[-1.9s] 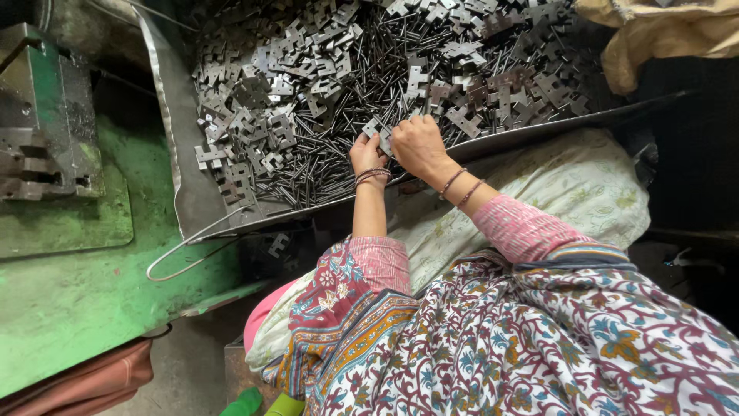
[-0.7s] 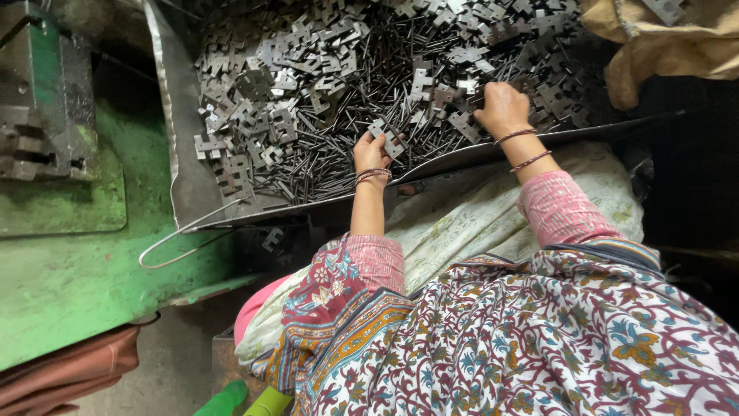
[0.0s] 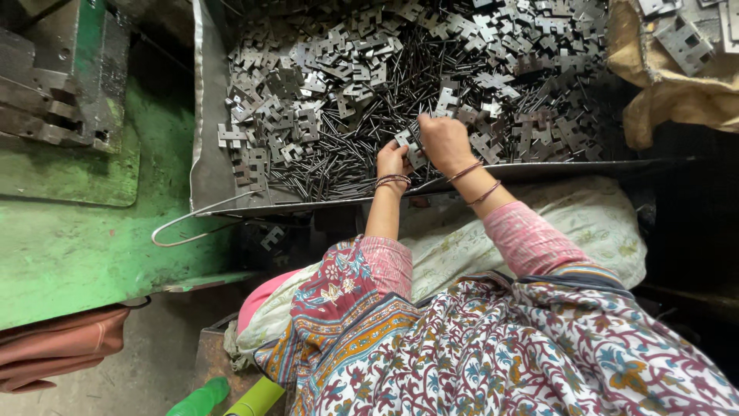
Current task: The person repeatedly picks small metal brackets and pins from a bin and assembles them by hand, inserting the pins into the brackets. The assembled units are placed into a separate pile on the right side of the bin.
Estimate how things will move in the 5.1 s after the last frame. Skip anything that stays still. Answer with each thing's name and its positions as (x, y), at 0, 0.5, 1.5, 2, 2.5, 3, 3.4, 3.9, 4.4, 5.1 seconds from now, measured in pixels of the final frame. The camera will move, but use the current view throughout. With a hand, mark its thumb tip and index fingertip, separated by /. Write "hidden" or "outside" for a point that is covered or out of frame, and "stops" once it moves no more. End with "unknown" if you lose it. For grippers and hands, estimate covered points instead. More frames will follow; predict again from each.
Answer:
notched steel hinge leaf: (410, 147) (405, 146) (410, 139) (394, 149) (402, 142) (398, 136) (400, 136) (483, 68) outside outside
notched steel hinge leaf: (419, 132) (411, 143) (415, 145) (400, 156) (407, 150) (402, 145) (405, 144) (487, 73) outside (633, 3)
left hand: (406, 145)/(411, 136) (397, 140)/(404, 137) (409, 142)/(409, 136) (396, 144)/(396, 137) (400, 144)/(399, 135) (399, 135)/(401, 125) (399, 134)/(402, 125) (474, 73)/(482, 63) outside outside
right hand: (424, 130)/(426, 127) (415, 133)/(415, 130) (431, 154)/(426, 131) (500, 147)/(502, 139) (506, 140)/(509, 131) outside (478, 114)/(472, 112) (490, 140)/(497, 148) (477, 147)/(489, 153) (468, 155)/(475, 153)

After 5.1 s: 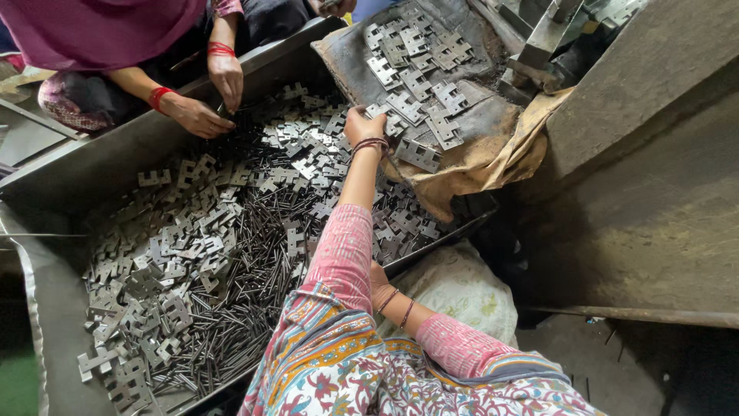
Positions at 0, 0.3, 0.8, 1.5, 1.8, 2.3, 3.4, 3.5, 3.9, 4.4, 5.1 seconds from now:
notched steel hinge leaf: (383, 117) (387, 116) (402, 106) (391, 119) (392, 116) (399, 111) hidden hidden hidden hidden hidden
notched steel hinge leaf: (391, 121) (394, 121) (408, 103) (397, 117) (398, 113) (405, 109) hidden hidden hidden hidden hidden
left hand: (382, 114)/(363, 107) (385, 115)/(365, 111) (359, 126)/(351, 126) (384, 144)/(401, 120) (391, 135)/(404, 116) (393, 133)/(400, 103) (344, 177)/(347, 171) (355, 170)/(357, 164) (367, 169)/(368, 167) (330, 267)/(330, 260) (254, 281)/(246, 280)
right hand: (341, 277)/(349, 269) (342, 281)/(349, 269) (349, 271)/(361, 264) (336, 288)/(349, 279) (337, 288)/(351, 277) (342, 281)/(351, 274) (346, 294)/(353, 287) (349, 290)/(356, 283) (359, 280)/(365, 277) (355, 309)/(365, 311) (337, 282)/(345, 283)

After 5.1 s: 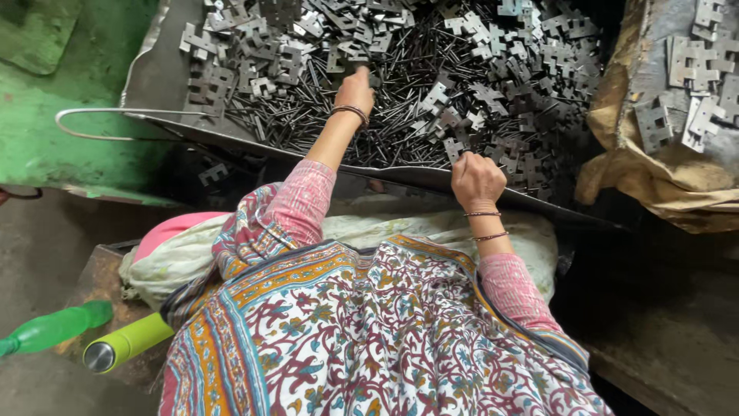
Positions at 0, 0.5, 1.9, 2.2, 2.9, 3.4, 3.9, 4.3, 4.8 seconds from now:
notched steel hinge leaf: (360, 69) hidden (390, 122) (395, 127) stops
notched steel hinge leaf: hidden hidden hidden (485, 142) (477, 127) (440, 119) (423, 128) (411, 135) (404, 134)
left hand: (370, 89)/(363, 82) (395, 106)/(395, 107) (399, 122)/(397, 112) (406, 130)/(401, 118) (410, 131)/(406, 119) (402, 126)/(407, 118) (389, 112)/(403, 117) (400, 123)/(403, 113) (403, 130)/(404, 112)
right hand: (462, 157)/(464, 165) (462, 157)/(463, 165) (465, 159)/(465, 160) (483, 149)/(483, 140) (481, 129)/(487, 124) (436, 130)/(439, 121) (400, 142)/(399, 130) (419, 141)/(424, 123) (408, 156)/(414, 134)

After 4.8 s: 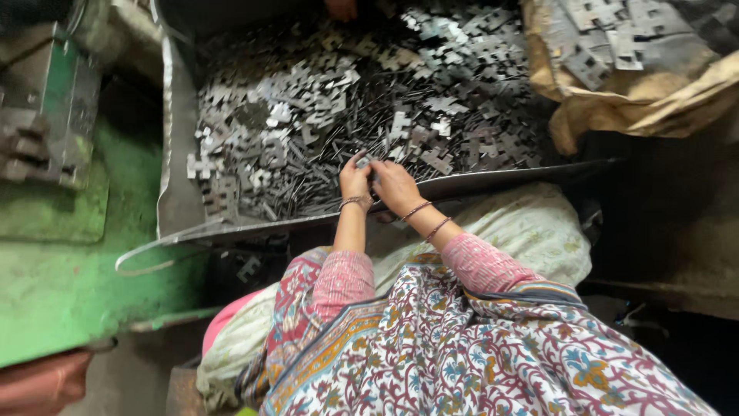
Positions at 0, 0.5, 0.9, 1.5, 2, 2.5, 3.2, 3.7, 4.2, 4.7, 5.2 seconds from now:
notched steel hinge leaf: (363, 163) (373, 169) (394, 147) (676, 6) (655, 17) hidden hidden hidden hidden hidden hidden
notched steel hinge leaf: (368, 168) (380, 173) (398, 151) (673, 14) (658, 22) hidden hidden hidden hidden hidden hidden
notched steel hinge leaf: hidden hidden hidden hidden hidden hidden (271, 140) (307, 136) (324, 136) (343, 136) (363, 136)
left hand: (369, 165)/(365, 150) (362, 159)/(366, 149) (362, 153)/(368, 147) (399, 163)/(396, 161) (398, 163)/(396, 165) (386, 168)/(387, 168) (280, 149)/(274, 142) (303, 141)/(308, 136) (365, 163)/(367, 153) (365, 155)/(368, 150) (365, 135)/(361, 128)
right hand: (376, 183)/(372, 163) (379, 179)/(375, 160) (402, 157)/(397, 146) (667, 13)/outside (667, 20)/(666, 5) (430, 154)/(423, 148) (426, 159)/(422, 157) (423, 158)/(421, 157) (424, 157)/(426, 156) (425, 158)/(427, 158) (432, 151)/(430, 147)

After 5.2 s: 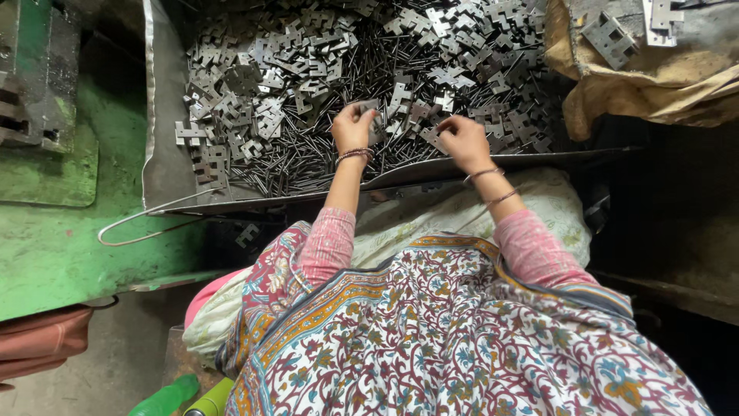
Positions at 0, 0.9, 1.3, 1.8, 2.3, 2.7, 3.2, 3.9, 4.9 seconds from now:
notched steel hinge leaf: (369, 113) (384, 138) (387, 139) (386, 147) (389, 145) (386, 133) (383, 132) (393, 138) outside
notched steel hinge leaf: hidden (474, 115) (476, 104) (389, 145) (397, 143) (395, 139) (390, 140) (400, 141) outside
left hand: (372, 112)/(368, 104) (392, 140)/(389, 134) (393, 136)/(390, 133) (377, 126)/(386, 127) (376, 125)/(386, 129) (387, 132)/(389, 122) (388, 137)/(384, 118) (383, 129)/(383, 119) (411, 125)/(410, 117)
right hand: (446, 132)/(444, 127) (471, 129)/(486, 115) (474, 107)/(479, 99) (398, 142)/(395, 134) (396, 137)/(392, 127) (388, 153)/(393, 133) (390, 156)/(393, 137) (400, 148)/(399, 135) outside

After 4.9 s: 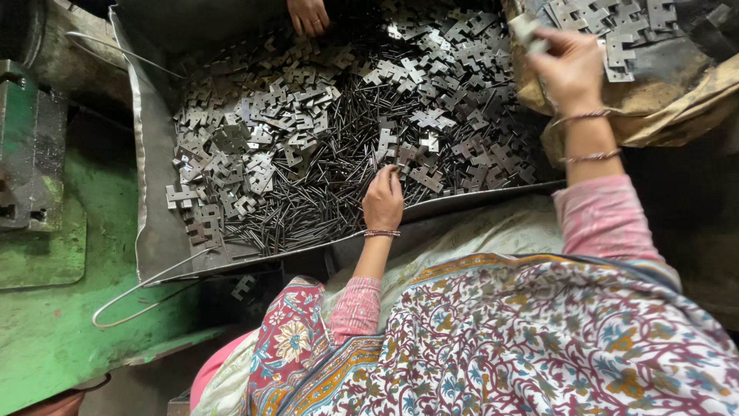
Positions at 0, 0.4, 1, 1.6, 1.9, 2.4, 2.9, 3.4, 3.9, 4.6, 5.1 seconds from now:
assembled dark steel hinge: (574, 78) (574, 78) (574, 78) (571, 75) (569, 65) (578, 44) (574, 62) stops
notched steel hinge leaf: hidden hidden hidden hidden hidden hidden hidden hidden (280, 173) (275, 146) hidden
left hand: (393, 175)/(392, 168) (400, 175)/(398, 171) (405, 177)/(403, 177) (407, 179)/(405, 180) (407, 180)/(405, 181) (406, 180)/(404, 181) (405, 177)/(403, 178) (384, 182)/(382, 180) (285, 176)/(283, 173) (282, 150)/(277, 144) (366, 149)/(363, 150)

